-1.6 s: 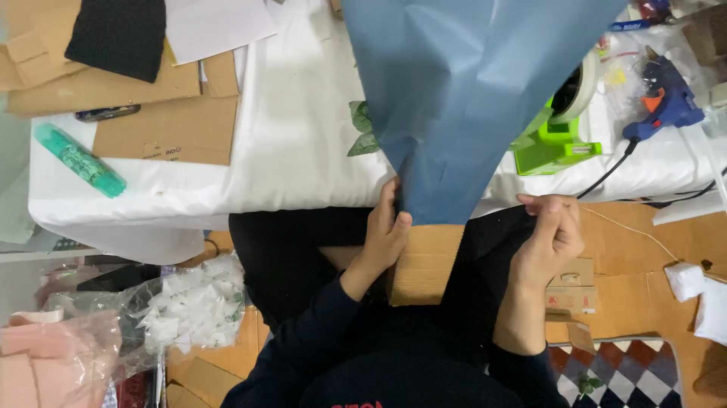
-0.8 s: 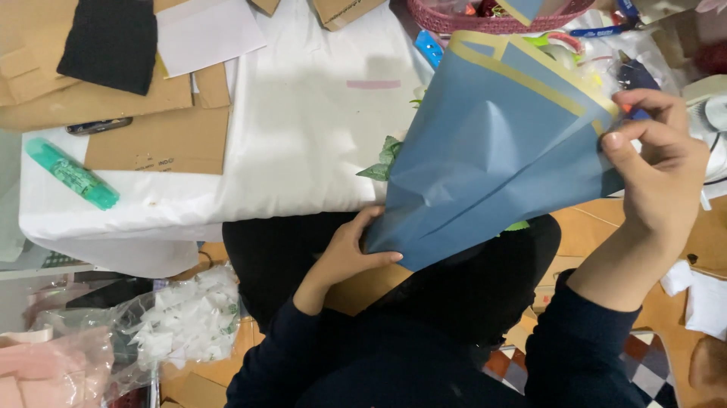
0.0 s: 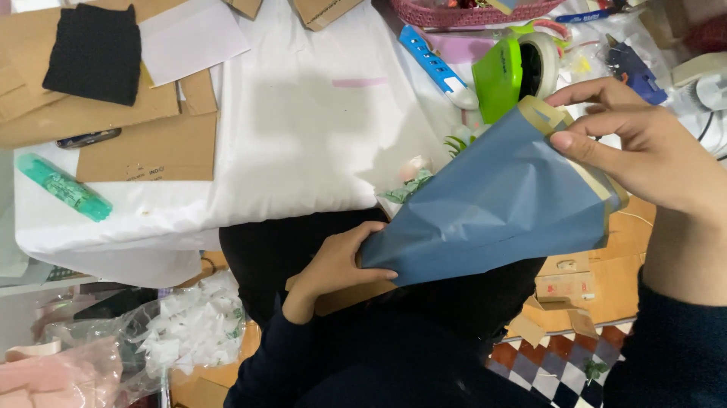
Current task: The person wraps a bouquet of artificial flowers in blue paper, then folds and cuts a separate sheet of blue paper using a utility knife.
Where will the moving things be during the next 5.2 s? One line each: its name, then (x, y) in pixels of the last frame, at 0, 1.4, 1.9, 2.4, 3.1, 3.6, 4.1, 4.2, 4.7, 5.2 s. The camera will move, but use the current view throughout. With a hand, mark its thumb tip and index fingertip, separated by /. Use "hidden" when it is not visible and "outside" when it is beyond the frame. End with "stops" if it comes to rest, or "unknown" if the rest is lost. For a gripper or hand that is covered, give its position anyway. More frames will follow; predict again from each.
artificial flower bouquet with blue wrap and cardboard base: (471, 210) (485, 198) (361, 134) (352, 137) (400, 147) (402, 158) (374, 204) (373, 205) (367, 212) (368, 210)
left hand: (395, 276)/(391, 233) (398, 273)/(391, 222) (371, 215)/(348, 187) (373, 231)/(343, 192) (369, 264)/(335, 230) (265, 190)/(247, 163) (279, 130)/(258, 99) (280, 134)/(259, 102) (280, 154)/(243, 118) (286, 144)/(268, 119)

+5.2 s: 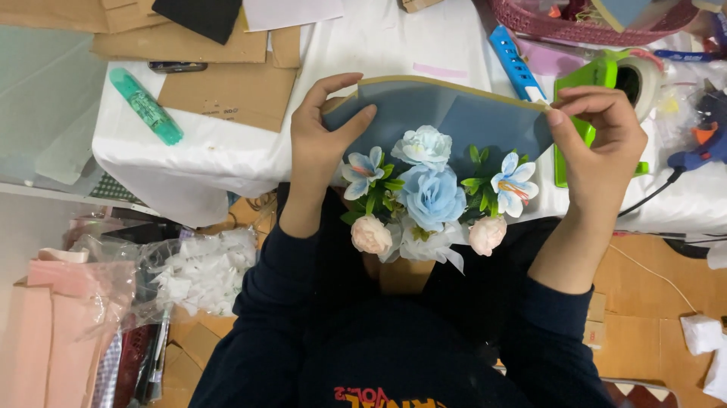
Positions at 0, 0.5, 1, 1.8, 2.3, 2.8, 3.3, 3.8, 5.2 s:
artificial flower bouquet with blue wrap and cardboard base: (432, 193) (440, 197) (442, 194) (455, 201) (456, 205) (439, 140) (448, 151) stops
left hand: (372, 108)/(360, 79) (385, 114)/(364, 53) (369, 141)/(356, 109) (383, 125)/(366, 80) (390, 279)/(365, 232) (416, 230)/(390, 191) (408, 234)/(383, 191) (330, 135)/(328, 113) (345, 42)/(336, 13)
right hand: (553, 108)/(568, 110) (557, 122)/(566, 111) (594, 130)/(600, 116) (592, 131)/(619, 118) (437, 279)/(458, 250) (424, 240)/(455, 207) (432, 239)/(465, 209) (430, 232)/(461, 205) (438, 234)/(446, 221)

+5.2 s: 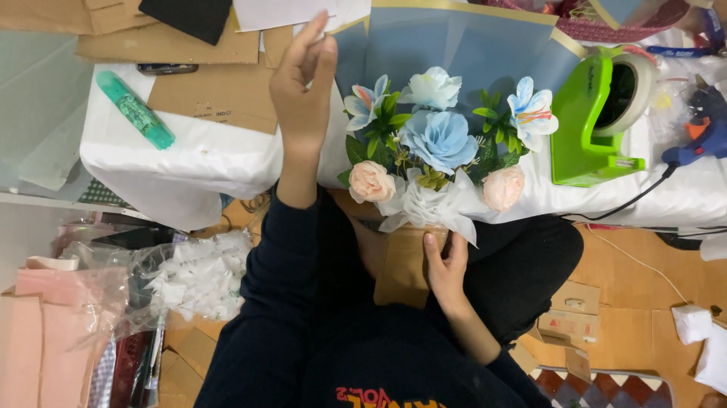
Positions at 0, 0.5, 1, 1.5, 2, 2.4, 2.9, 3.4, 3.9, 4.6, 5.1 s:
left hand: (331, 48)/(321, 18) (352, 23)/(340, 40) (363, 29)/(340, 56) (349, 0)/(328, 1) (390, 37)/(375, 7) outside (391, 243)/(368, 205) (407, 233)/(383, 196) (406, 235)/(384, 200) (404, 236)/(389, 213) (403, 236)/(384, 214)
right hand: (430, 236)/(438, 223) (436, 241)/(452, 217) (435, 238)/(449, 214) (436, 239)/(448, 217) (450, 234)/(460, 215) (447, 239)/(456, 217) (454, 231)/(462, 209) (434, 233)/(443, 215) (432, 235)/(446, 214) stops

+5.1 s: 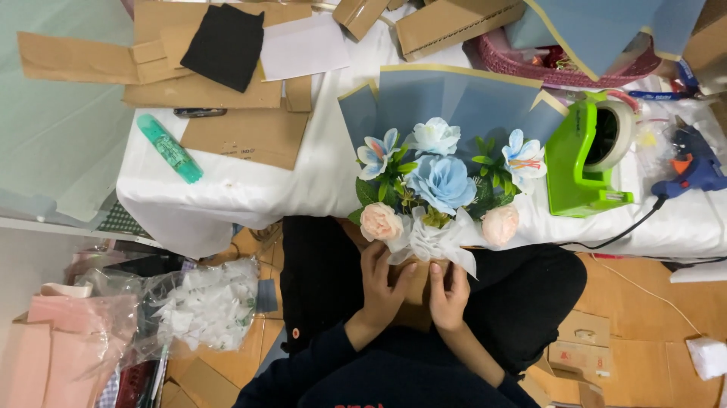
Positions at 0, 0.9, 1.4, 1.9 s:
artificial flower bouquet with blue wrap and cardboard base: (440, 190) (433, 189) (291, 134) (259, 119)
left hand: (413, 265)/(395, 244) (422, 273)/(386, 229) (322, 219)/(286, 198) (323, 194)/(270, 180)
right hand: (436, 267)/(456, 246) (434, 271)/(457, 247) (485, 227)/(478, 218) (489, 215)/(478, 211)

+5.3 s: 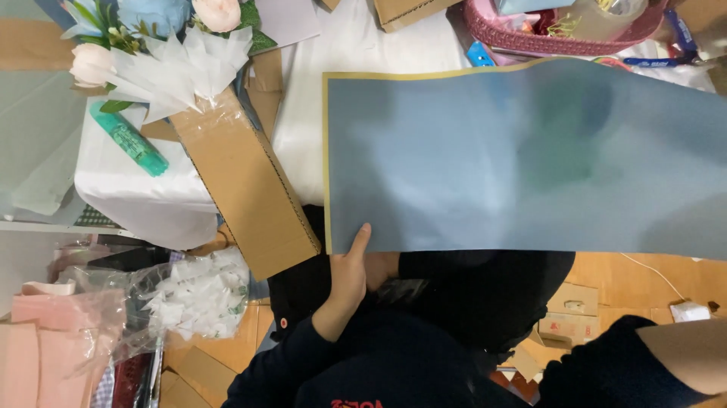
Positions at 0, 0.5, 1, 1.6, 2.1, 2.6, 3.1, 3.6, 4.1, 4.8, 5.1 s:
blue paper sheet with gold border: (534, 161) (453, 175) (423, 181) (433, 171) (435, 171) (432, 171) (429, 169) (417, 172) (415, 172) (414, 168) (412, 166)
left hand: (369, 224)/(353, 206) (380, 247)/(364, 214) (347, 228)/(341, 217) (350, 239)/(345, 225) (342, 242)/(344, 228) (342, 242)/(344, 229) (346, 246)/(344, 233) (335, 249)/(333, 234) (323, 297)/(326, 262) (304, 82)/(312, 92) (325, 101)/(320, 94)

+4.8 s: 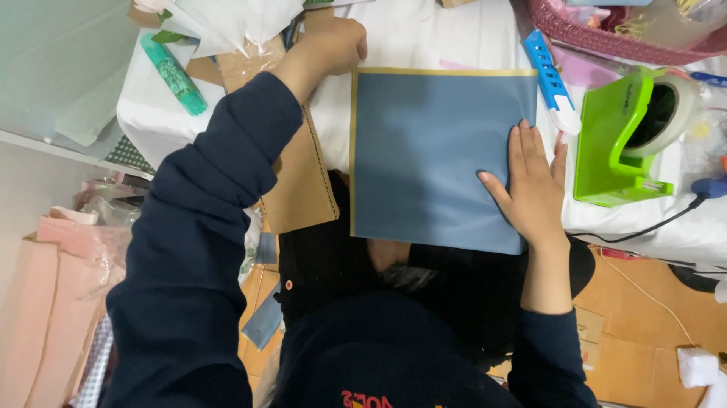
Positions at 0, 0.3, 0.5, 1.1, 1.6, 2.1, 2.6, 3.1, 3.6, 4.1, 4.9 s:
left hand: (348, 54)/(354, 65) (367, 76)/(362, 68) (359, 76)/(362, 67) (356, 76)/(361, 69) (348, 75)/(355, 68) (500, 115)/(502, 120) (507, 121)/(522, 94) (511, 121)/(526, 91) (509, 113)/(533, 92) stops
right hand: (482, 174)/(515, 129) (483, 174)/(515, 129) (483, 174)/(516, 129) (484, 173)/(520, 126) (483, 168)/(515, 122) (484, 170)/(516, 124) (483, 168)/(520, 121) (488, 151)/(538, 104) (487, 232)/(541, 191) (496, 257)/(523, 237) (532, 218)/(528, 232)

